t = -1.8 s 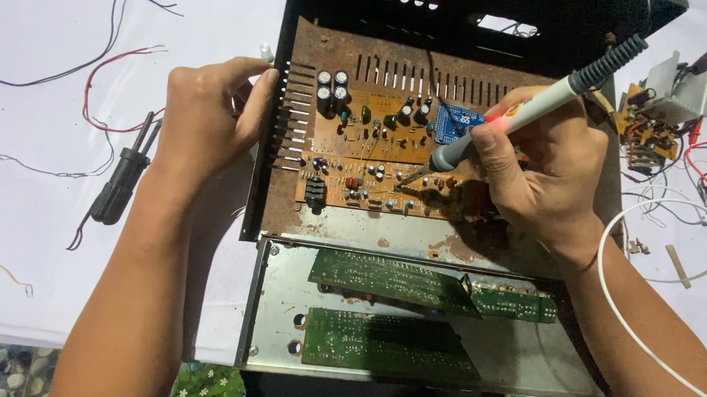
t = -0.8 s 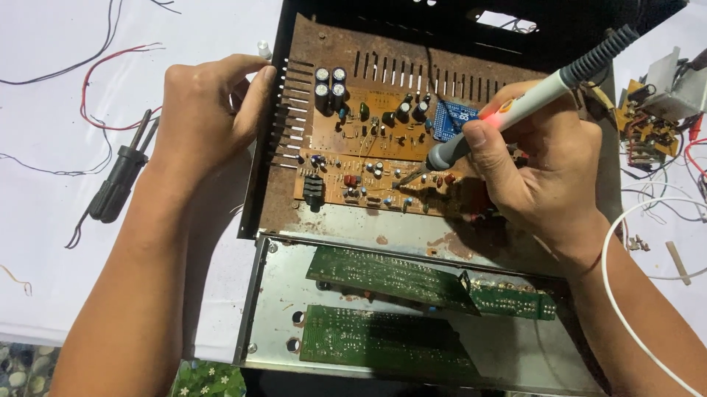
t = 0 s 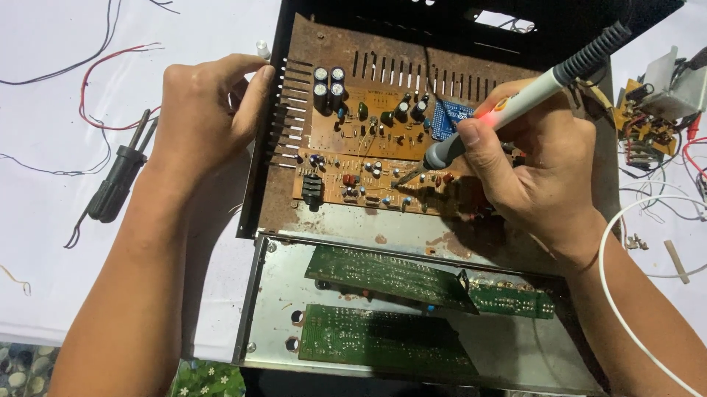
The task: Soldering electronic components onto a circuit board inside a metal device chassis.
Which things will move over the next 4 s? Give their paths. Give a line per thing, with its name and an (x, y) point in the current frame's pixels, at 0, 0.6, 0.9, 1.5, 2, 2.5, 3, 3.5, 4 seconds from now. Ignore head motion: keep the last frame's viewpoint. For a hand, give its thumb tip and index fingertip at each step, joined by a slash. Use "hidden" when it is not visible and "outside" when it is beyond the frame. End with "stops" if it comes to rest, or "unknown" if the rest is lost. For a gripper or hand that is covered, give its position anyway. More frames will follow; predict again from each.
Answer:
white and grey soldering iron: (519, 104) (522, 104) (533, 109) (525, 115) (524, 118) (522, 110) (520, 111) (510, 116) (506, 113)
right hand: (465, 124)/(486, 110) (467, 126)/(486, 114) (478, 127)/(491, 120) (474, 128)/(486, 124) (475, 129)/(486, 127) (472, 128)/(483, 120) (471, 129)/(471, 126) stops

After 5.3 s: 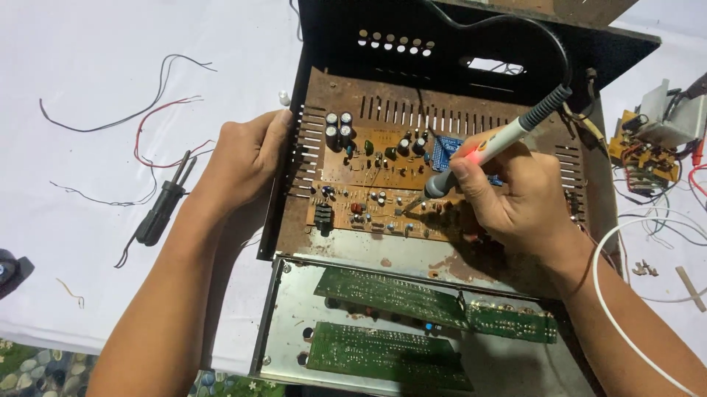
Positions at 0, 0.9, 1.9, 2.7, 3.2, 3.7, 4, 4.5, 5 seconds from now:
white and grey soldering iron: (497, 144) (498, 144) (495, 136) (522, 136) (511, 143) (517, 148) (517, 152) (524, 150) (518, 161)
right hand: (460, 164)/(462, 160) (459, 163)/(461, 159) (458, 153)/(463, 155) (484, 148)/(481, 148) (478, 152)/(476, 153) (477, 158)/(476, 158) (476, 165)/(475, 161) (484, 158)/(484, 160) (478, 164)/(479, 165)

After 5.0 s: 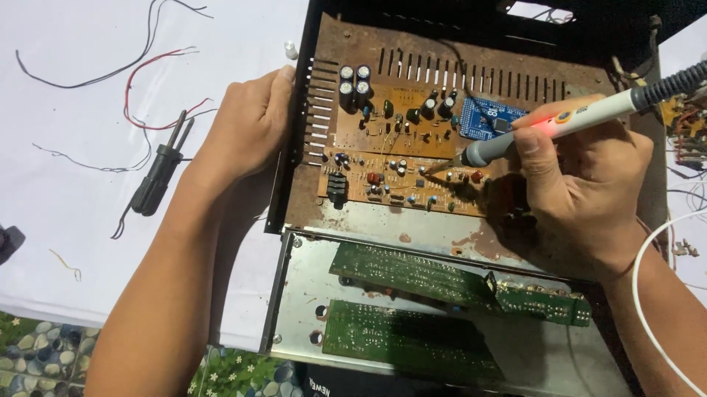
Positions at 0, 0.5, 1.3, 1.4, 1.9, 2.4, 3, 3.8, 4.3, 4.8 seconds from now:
white and grey soldering iron: (574, 121) (576, 123) (575, 126) (573, 128) (573, 122) (590, 117) (588, 119) (574, 125) (576, 123) (581, 120)
right hand: (523, 125)/(522, 127) (525, 129)/(526, 129) (524, 138)/(523, 134) (523, 138)/(518, 133) (523, 135)/(522, 130) (540, 128)/(534, 124) (540, 129)/(538, 127) (530, 133)/(521, 133) (528, 132)/(524, 132) (520, 138)/(519, 133)

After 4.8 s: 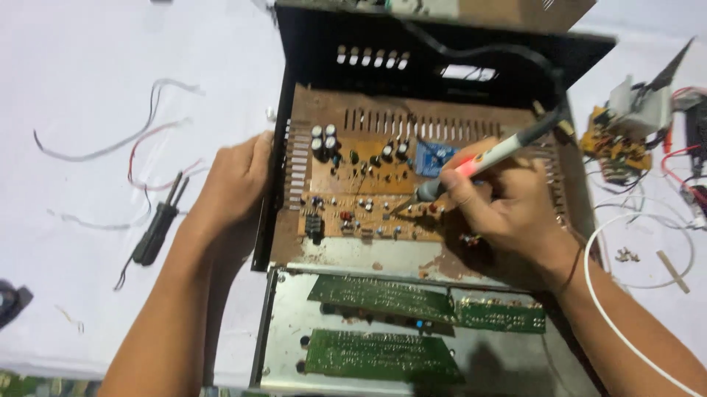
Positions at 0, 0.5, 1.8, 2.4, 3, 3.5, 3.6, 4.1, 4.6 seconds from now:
white and grey soldering iron: (488, 158) (487, 170) (487, 166) (488, 164) (489, 164) (487, 163) (486, 163) (472, 144) hidden
left hand: (268, 135)/(269, 172) (268, 136)/(280, 154) (267, 136)/(278, 158) (267, 137)/(278, 161) (266, 136)/(279, 153) (265, 136)/(279, 150) (265, 137)/(278, 152) (265, 137)/(265, 168) (261, 135)/(266, 168)
right hand: (447, 174)/(448, 170) (439, 180)/(450, 181) (444, 175)/(446, 178) (442, 174)/(447, 175) (444, 175)/(446, 177) (443, 175)/(447, 177) (442, 176)/(445, 176) (437, 171)/(436, 168) outside

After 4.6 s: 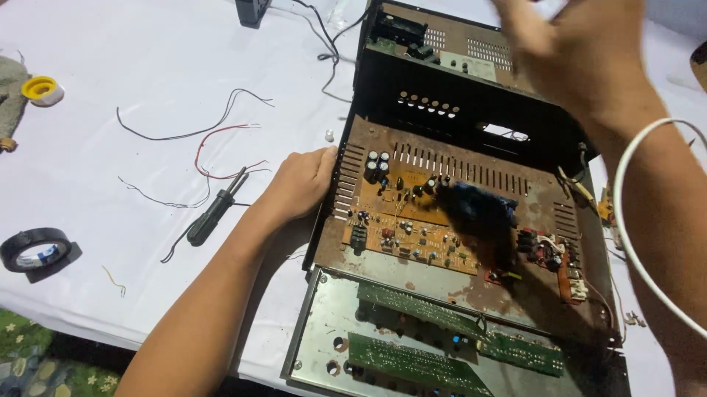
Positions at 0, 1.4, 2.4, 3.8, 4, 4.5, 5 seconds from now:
left hand: (333, 149)/(326, 179) (331, 154)/(321, 176) (331, 152)/(330, 175) (338, 149)/(319, 185) (337, 150)/(317, 187) (331, 155)/(304, 184) (333, 157)/(334, 154)
right hand: outside/(515, 10) (338, 137)/(337, 109) (499, 232)/(498, 204) (636, 260)/(647, 235) (675, 261)/(681, 244) outside outside

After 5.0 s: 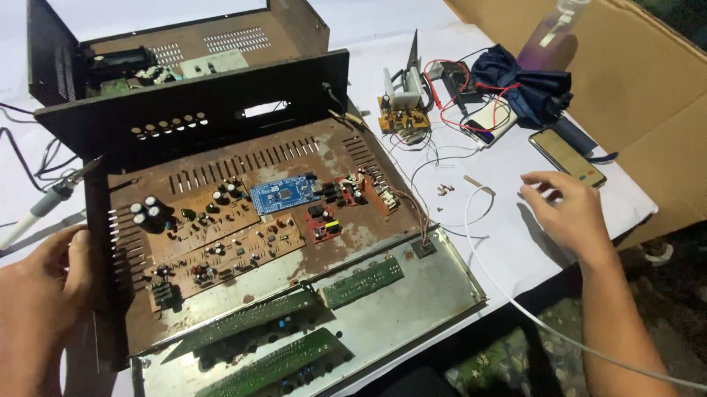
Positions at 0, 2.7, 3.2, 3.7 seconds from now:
left hand: (80, 238)/(91, 231) outside outside outside

